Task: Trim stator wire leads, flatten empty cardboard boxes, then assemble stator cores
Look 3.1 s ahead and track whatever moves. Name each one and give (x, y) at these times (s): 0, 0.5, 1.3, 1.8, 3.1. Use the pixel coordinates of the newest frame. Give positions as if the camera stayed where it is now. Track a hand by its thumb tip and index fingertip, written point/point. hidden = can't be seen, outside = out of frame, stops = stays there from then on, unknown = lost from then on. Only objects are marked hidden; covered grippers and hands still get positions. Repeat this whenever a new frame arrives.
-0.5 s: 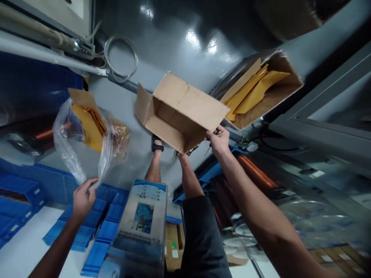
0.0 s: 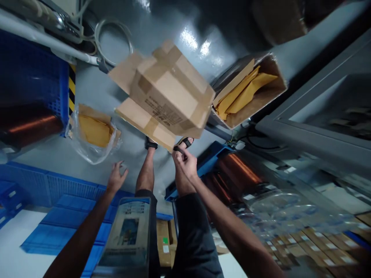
printed cardboard box: (165, 94) (169, 87) (163, 84) (165, 85) (178, 80)
small metal snips: (180, 151) (170, 148) (159, 78) hidden (180, 93)
left hand: (128, 168)/(126, 161) (162, 156)/(162, 165) (157, 117)/(161, 100) (160, 117)/(162, 103) (165, 115)/(166, 108)
right hand: (177, 154)/(180, 151) (167, 146)/(160, 145) (162, 82)/(161, 78) (174, 112)/(177, 107) (180, 99)/(185, 98)

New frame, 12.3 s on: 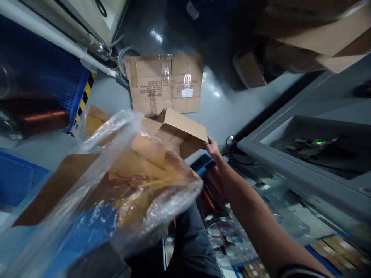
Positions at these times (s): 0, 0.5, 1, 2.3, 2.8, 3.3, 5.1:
plain cardboard box: (180, 133) (206, 109) (184, 107) (192, 104) (191, 108) stops
small metal snips: (208, 141) (222, 152) (182, 163) hidden hidden (192, 127) (178, 118)
right hand: (199, 135)/(200, 137) (213, 147)/(211, 150) (173, 166)/(176, 163) unknown

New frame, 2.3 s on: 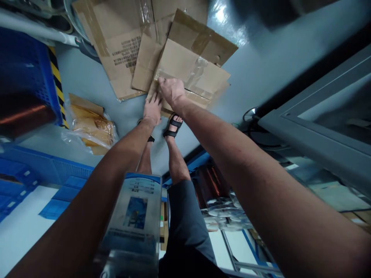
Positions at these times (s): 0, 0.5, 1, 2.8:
small metal snips: hidden hidden (191, 105) (172, 95)
left hand: (160, 119)/(164, 98) (156, 119)/(160, 99) (179, 83)/(191, 51) unknown

